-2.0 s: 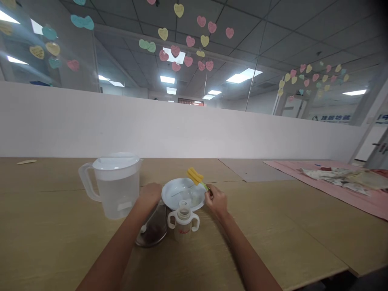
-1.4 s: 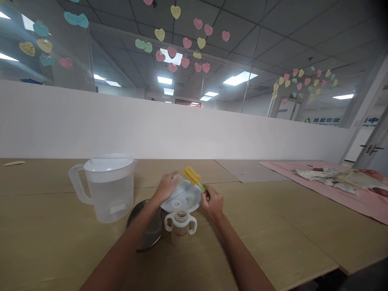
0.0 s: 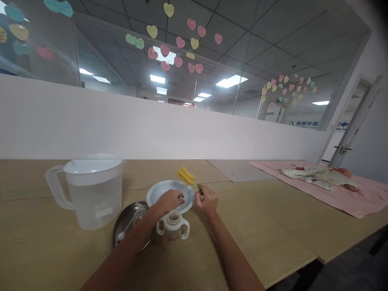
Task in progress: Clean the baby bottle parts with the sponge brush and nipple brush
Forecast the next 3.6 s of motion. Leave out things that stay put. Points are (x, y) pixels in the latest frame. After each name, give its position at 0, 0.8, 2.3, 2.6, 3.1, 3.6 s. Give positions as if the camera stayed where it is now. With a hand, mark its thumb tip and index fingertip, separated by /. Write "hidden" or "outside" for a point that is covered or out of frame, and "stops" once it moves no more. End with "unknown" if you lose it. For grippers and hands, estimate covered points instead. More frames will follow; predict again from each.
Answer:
yellow sponge brush with green handle: (195, 185) (195, 190) (197, 207) (200, 207) stops
white bottle collar ring: (168, 208) (168, 208) (134, 227) (135, 236) (137, 236) (147, 205)
left hand: (183, 200)/(184, 197) (146, 221)/(149, 212) (138, 235)/(141, 222) (137, 238)/(140, 229) (135, 228)/(136, 232) (147, 197)/(150, 201)
right hand: (201, 192)/(197, 187) (205, 193)/(203, 196) (204, 205)/(207, 207) (211, 191)/(212, 190) (208, 188)/(206, 187) (201, 189)/(200, 190)

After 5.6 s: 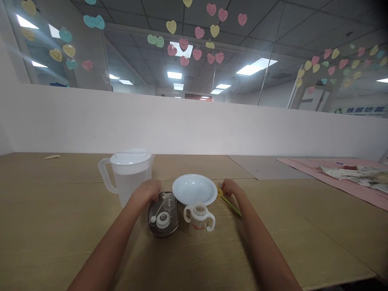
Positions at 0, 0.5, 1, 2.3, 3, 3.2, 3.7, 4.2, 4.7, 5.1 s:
thin wire nipple brush: hidden hidden (211, 144) (199, 163) (218, 156) (215, 160) (241, 157) (224, 157) (221, 158) (212, 161)
clear nipple with weighted straw: (157, 210) (155, 209) (184, 167) (192, 169) (205, 166) (204, 169) (202, 176) (197, 163) (200, 166) (197, 164)
left hand: (160, 204)/(159, 204) (161, 201)/(161, 204) (183, 170)/(183, 173) (195, 173)/(195, 179) (200, 172)/(203, 181) (200, 173)/(204, 181) (197, 177)/(199, 185) (192, 166)/(195, 171) (192, 168)/(192, 176) (190, 165)/(190, 171)
right hand: (227, 194)/(224, 194) (229, 177)/(226, 174) (203, 153)/(204, 151) (202, 156)/(195, 165) (226, 144)/(218, 151) (229, 145)/(222, 151) (265, 157)/(261, 159) (263, 138)/(247, 147) (253, 144)/(235, 152) (227, 150)/(215, 160)

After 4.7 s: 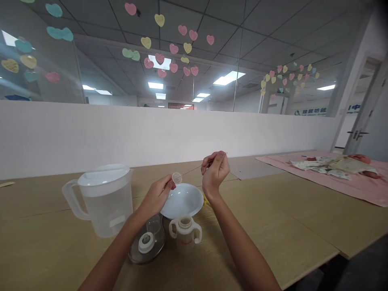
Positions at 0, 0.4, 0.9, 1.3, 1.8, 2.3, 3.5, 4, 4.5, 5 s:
thin wire nipple brush: (199, 167) (190, 171) (192, 171) (179, 173) (233, 168) (214, 188) hidden hidden hidden hidden
clear nipple with weighted straw: (176, 179) (173, 177) (175, 182) (175, 179) (171, 180) (180, 181) hidden (177, 181) (179, 186) (184, 186)
left hand: (172, 180)/(174, 189) (170, 177)/(172, 183) (173, 184)/(174, 192) (172, 180)/(173, 190) (171, 183)/(174, 190) (180, 184)/(181, 189) unknown
right hand: (225, 152)/(212, 160) (203, 159)/(193, 170) (204, 159)/(194, 168) (182, 166)/(173, 171) (251, 162)/(239, 161) (221, 179)/(222, 180) (191, 205)/(187, 200) (176, 184)/(173, 179) (179, 192)/(174, 187) (185, 188)/(184, 181)

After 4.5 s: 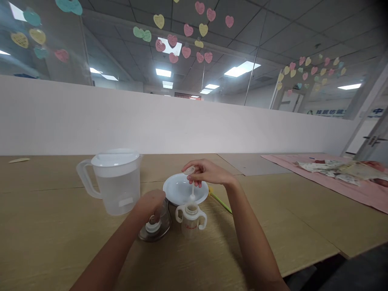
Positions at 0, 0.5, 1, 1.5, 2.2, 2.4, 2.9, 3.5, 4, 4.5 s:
clear nipple with weighted straw: (190, 173) (191, 175) (184, 190) (181, 166) (205, 226) (205, 226) (205, 216) (191, 179) (185, 167) (181, 167)
left hand: (157, 221)/(161, 213) (154, 212)/(152, 211) (159, 205)/(159, 206) (184, 172)/(183, 172) (191, 189)/(198, 191) (198, 209)/(215, 207) (199, 216)/(211, 216) (194, 180)/(195, 186) (186, 171)/(186, 176) (182, 170)/(185, 173)
right hand: (189, 179)/(183, 174) (191, 177)/(190, 170) (188, 197)/(184, 194) (181, 172)/(179, 160) (209, 177)/(206, 177) (220, 179)/(218, 179) (217, 183)/(215, 184) (214, 185)/(216, 182) (211, 182)/(214, 181) (217, 141)/(214, 136)

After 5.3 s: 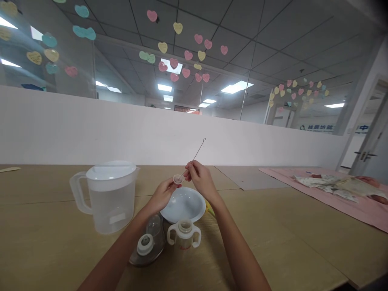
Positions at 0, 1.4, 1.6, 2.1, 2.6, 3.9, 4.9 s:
thin wire nipple brush: (195, 157) (187, 174) (192, 173) (203, 171) (235, 165) (204, 173) (222, 169)
clear nipple with weighted straw: (178, 179) (181, 179) (179, 177) (192, 183) (183, 184) (183, 185) (180, 176)
left hand: (180, 182)/(183, 185) (184, 185)/(186, 188) (182, 181)/(185, 183) (191, 187)/(191, 197) (182, 187)/(184, 194) (183, 185)/(185, 192) (183, 181)/(184, 186)
right hand: (189, 165)/(186, 170) (186, 169)/(180, 174) (181, 172)/(175, 173) (209, 158)/(203, 163) (260, 163)/(251, 165) (219, 162)/(210, 170) (185, 170)/(177, 172)

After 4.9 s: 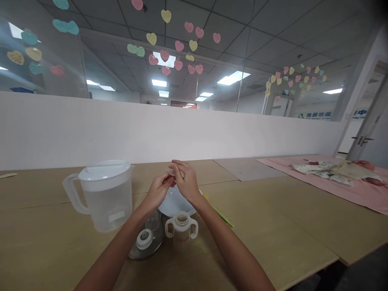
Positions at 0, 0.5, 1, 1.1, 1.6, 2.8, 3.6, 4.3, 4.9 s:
thin wire nipple brush: (216, 162) (222, 160) (210, 189) (210, 191) hidden hidden hidden hidden hidden
white bottle collar ring: (144, 238) (144, 238) (144, 238) (144, 238) (144, 238) (142, 242) (171, 183) (174, 185) (185, 195)
clear nipple with weighted straw: (172, 172) (184, 180) (175, 192) (178, 199) (177, 175) (180, 221) (181, 213) stops
left hand: (176, 176)/(178, 181) (181, 183)/(184, 190) (175, 191)/(181, 192) (178, 199)/(183, 202) (178, 180)/(181, 177) (152, 227)/(149, 224) (167, 180)/(167, 187) (175, 182)/(175, 183) (179, 231)/(185, 197)
right hand: (177, 165)/(170, 168) (229, 152)/(221, 155) (215, 188)/(215, 189) (215, 191)/(214, 193) (197, 167)/(195, 173) (175, 224)/(179, 204) (169, 191)/(162, 165) (172, 183)/(169, 180) (180, 192)/(182, 190)

